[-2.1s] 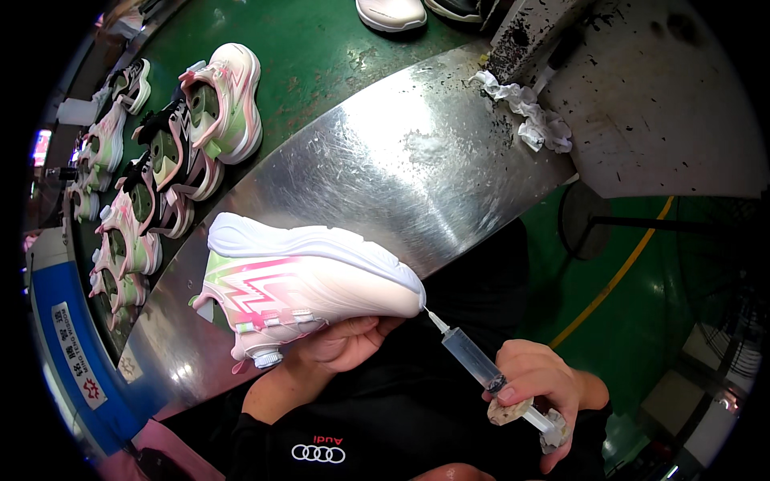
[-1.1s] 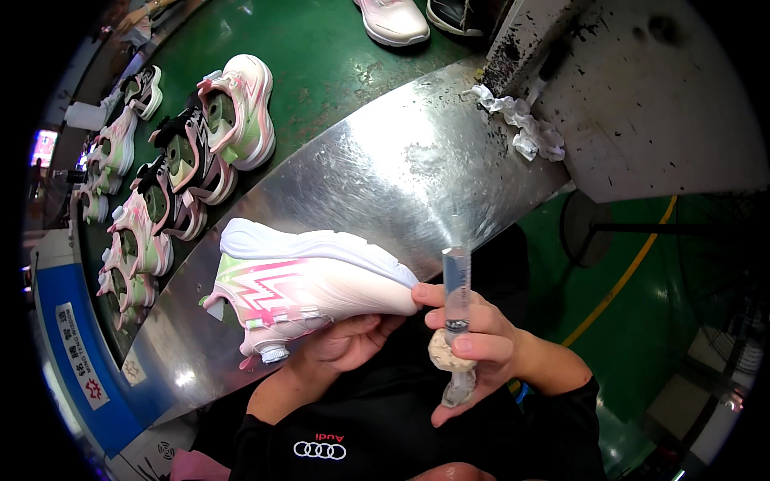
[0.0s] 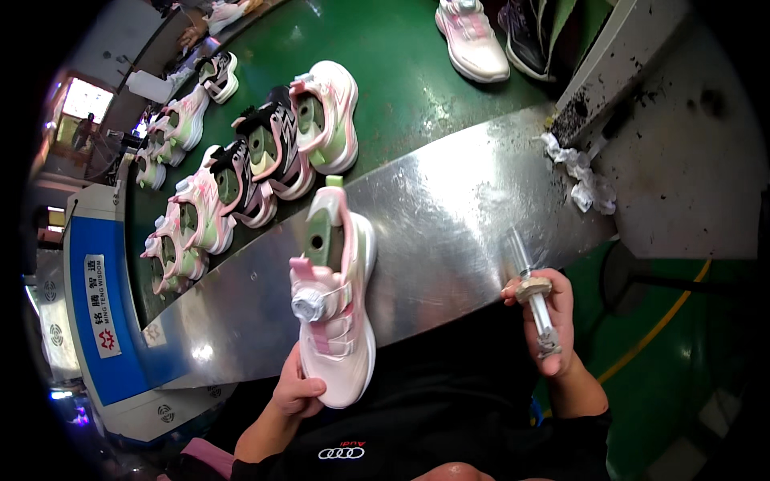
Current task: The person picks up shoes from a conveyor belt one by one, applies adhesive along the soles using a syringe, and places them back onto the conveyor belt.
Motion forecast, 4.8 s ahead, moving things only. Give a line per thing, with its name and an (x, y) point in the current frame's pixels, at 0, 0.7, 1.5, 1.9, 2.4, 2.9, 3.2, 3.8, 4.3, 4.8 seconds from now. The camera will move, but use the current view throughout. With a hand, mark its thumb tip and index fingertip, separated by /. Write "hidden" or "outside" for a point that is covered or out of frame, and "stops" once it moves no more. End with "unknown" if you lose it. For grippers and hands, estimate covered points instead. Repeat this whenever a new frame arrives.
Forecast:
clear adhesive syringe: (531, 289) (531, 266) (515, 269) (529, 281) (528, 295) (387, 338) (335, 359) (330, 354) (346, 346) (383, 331)
pink and white sneaker: (333, 301) (437, 50) stops
pink and white sneaker: (326, 117) (326, 117) (328, 187) (329, 281) (349, 284) (291, 316) (294, 328) (288, 333) (282, 325) (280, 306)
left hand: (323, 380)/(336, 324) (326, 186)/(291, 150) (298, 230)/(281, 185) (314, 357)/(283, 298) (332, 217)/(319, 196) (283, 310)/(265, 242) (304, 332)/(270, 262) (300, 341)/(269, 271) (282, 327)/(263, 255) (254, 298)/(258, 237)
right hand: (555, 379)/(537, 267) (532, 320)/(523, 264) (514, 339)/(509, 270) (524, 360)/(526, 266) (556, 393)/(538, 276) (597, 469)/(391, 334) outside/(324, 363) outside/(315, 363) outside/(343, 352) (521, 455)/(383, 334)

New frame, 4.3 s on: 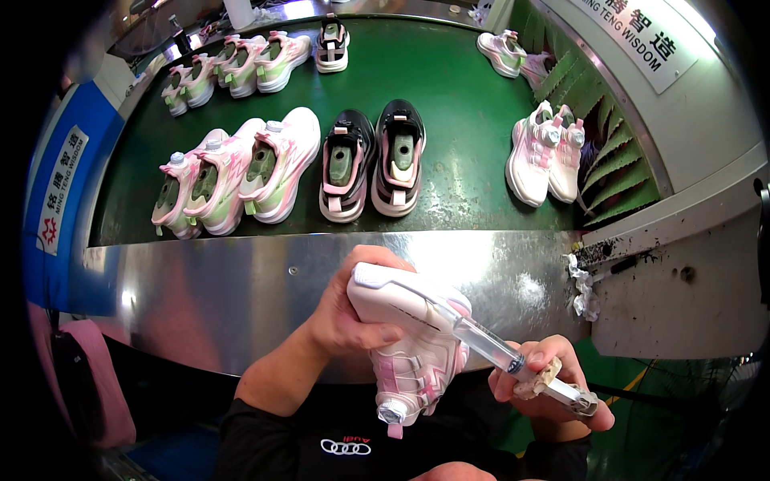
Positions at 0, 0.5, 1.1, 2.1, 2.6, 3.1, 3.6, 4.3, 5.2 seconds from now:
clear adhesive syringe: (508, 360) (502, 356) (487, 371) (481, 392) (470, 382) (453, 381) (450, 394) (476, 442) (520, 453)
pink and white sneaker: (411, 337) (407, 315) (404, 303) (391, 305) (336, 319) (338, 330) (365, 349) (406, 350) (472, 350)
left hand: (399, 338)/(393, 263) (370, 301)/(372, 240) (344, 262)/(370, 237) (321, 225)/(353, 219) (254, 262)/(276, 261) (250, 324)/(260, 319) (298, 404)/(299, 360) (370, 423)/(392, 383) (464, 393)/(480, 343)
right hand: (614, 424)/(530, 359) (583, 431)/(516, 356) (555, 441)/(492, 371) (539, 456)/(490, 396) (514, 449)/(473, 384) (482, 452)/(456, 382) (475, 470)/(455, 397) outside/(480, 447) outside/(523, 465)

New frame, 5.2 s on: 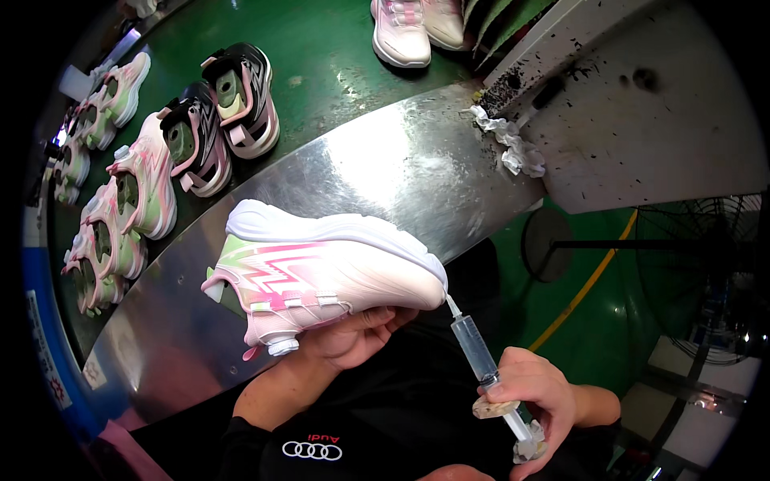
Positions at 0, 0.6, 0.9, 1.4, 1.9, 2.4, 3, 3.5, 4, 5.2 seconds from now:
clear adhesive syringe: (486, 373) (455, 363) (449, 361) (488, 299) (433, 209) (426, 209) (419, 208) (427, 225) (444, 251) (311, 396)
pink and white sneaker: (327, 271) (323, 253) (318, 246) (292, 284) (324, 87) (369, 26) stops
black and pink sneaker: (244, 100) (244, 100) (244, 100) (244, 100) (244, 100) (244, 100) (267, 95) (267, 277) (280, 274) (235, 350)
left hand: (389, 316)/(390, 247) (384, 293)/(391, 253) (373, 286)/(391, 244) (344, 354)/(363, 305) (318, 150)/(326, 137) (274, 146)/(220, 103) (250, 115)/(245, 91) (295, 392)/(230, 328) (231, 191)/(224, 216) (237, 361)/(190, 271)
right hand: (508, 478)/(489, 394) (444, 437)/(441, 390) (437, 427)/(434, 386) (448, 388)/(484, 324) (401, 283)/(430, 207) (396, 277)/(426, 204) (388, 281)/(417, 206) (406, 302)/(424, 215) (439, 320)/(448, 223) (637, 471)/(301, 432)

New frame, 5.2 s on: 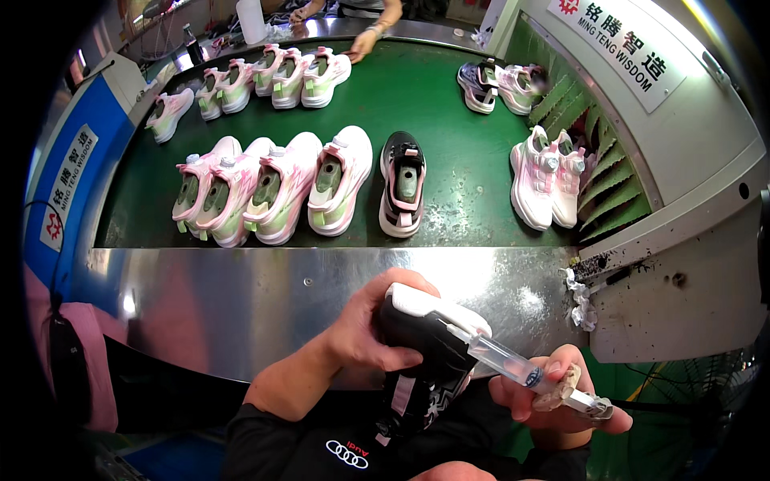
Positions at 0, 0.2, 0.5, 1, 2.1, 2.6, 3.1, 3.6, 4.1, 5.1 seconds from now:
clear adhesive syringe: (527, 375) (523, 370) (521, 373) (516, 370) (488, 405) (484, 416) (481, 407) (466, 391) (457, 397) (505, 452)
black and pink sneaker: (430, 355) (430, 355) (428, 354) (417, 340) (397, 314) (382, 319) (356, 329) (324, 336) (336, 354) (420, 354)
left hand: (415, 363)/(428, 292) (416, 366)/(430, 295) (414, 361)/(426, 290) (395, 337)/(403, 266) (355, 259)/(380, 238) (331, 245)/(362, 233) (305, 250)/(324, 238) (255, 302)/(268, 292) (261, 375)/(276, 358) (396, 428)/(425, 400)
right hand: (639, 417)/(554, 372) (626, 416)/(549, 362) (623, 432)/(543, 370) (600, 430)/(537, 373) (550, 464)/(495, 406) (541, 470)/(491, 417) (531, 461)/(485, 407) (499, 456)/(467, 391) (477, 465)/(463, 398) outside/(512, 454)

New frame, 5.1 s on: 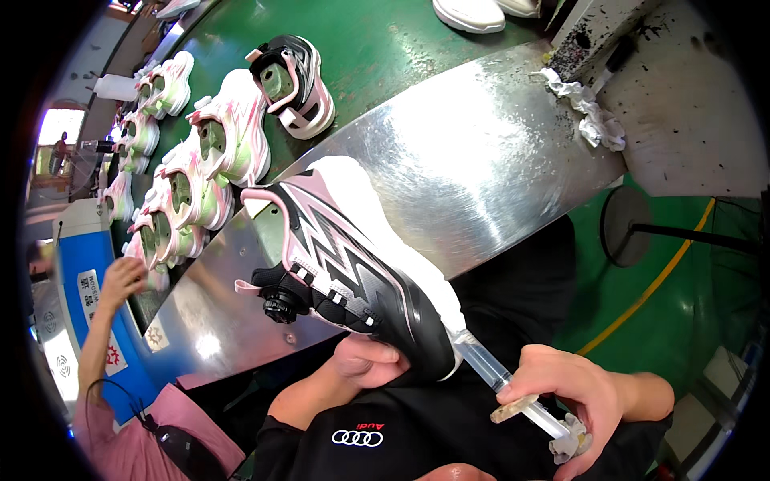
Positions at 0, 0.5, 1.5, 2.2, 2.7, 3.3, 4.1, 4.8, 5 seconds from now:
clear adhesive syringe: (503, 382) (551, 386) (511, 353) (512, 353) (537, 260) (532, 238) (517, 239) (510, 225) (509, 237)
black and pink sneaker: (355, 267) (380, 251) (376, 209) (368, 211) (327, 286) outside stops
black and pink sneaker: (292, 87) (292, 87) (292, 87) (292, 87) (292, 87) (292, 87) (294, 96) (316, 250) (312, 256)
left hand: (387, 356)/(421, 306) (442, 314)/(457, 250) (435, 266)/(467, 230) (432, 265)/(461, 227) (331, 389)/(342, 315) (339, 148)/(308, 129) (264, 124)/(259, 91) (257, 193)/(270, 182) (279, 178)/(282, 173)
right hand: outside/(504, 393) outside/(547, 410) (479, 423)/(490, 380) (477, 423)/(493, 385) (502, 344)/(534, 271) (506, 328)/(525, 246) (502, 314)/(510, 236) (506, 293)/(494, 221) (504, 305)/(499, 219)

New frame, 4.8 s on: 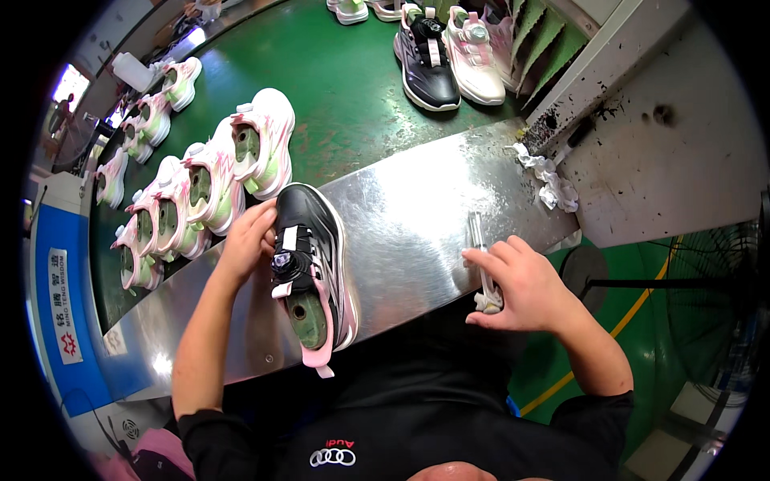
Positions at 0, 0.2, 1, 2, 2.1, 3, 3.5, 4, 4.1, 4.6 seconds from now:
clear adhesive syringe: (481, 261) (480, 269) (385, 311) (383, 309) (388, 307) (408, 323) (419, 352) (425, 352) (425, 351) (411, 344)
black and pink sneaker: (313, 271) (316, 272) (301, 306) (289, 308) (290, 304) (291, 281) (293, 281) (295, 284) (294, 285) (277, 311)
left hand: (268, 211)/(278, 205) (297, 200)/(296, 198) (291, 315)/(277, 245) (281, 313)/(267, 241) (277, 306)/(268, 238) (236, 255)/(271, 213) (224, 244)/(260, 210) (220, 233)/(250, 207) (222, 235)/(252, 210) (201, 274)/(218, 258)
right hand: (475, 315)/(470, 257) (474, 325)/(474, 255) (596, 377)/(382, 315) (560, 396)/(383, 308) (555, 395)/(390, 305) (513, 398)/(409, 320) (513, 425)/(423, 356) (514, 419)/(430, 357) (511, 416)/(430, 352) (481, 413)/(413, 342)

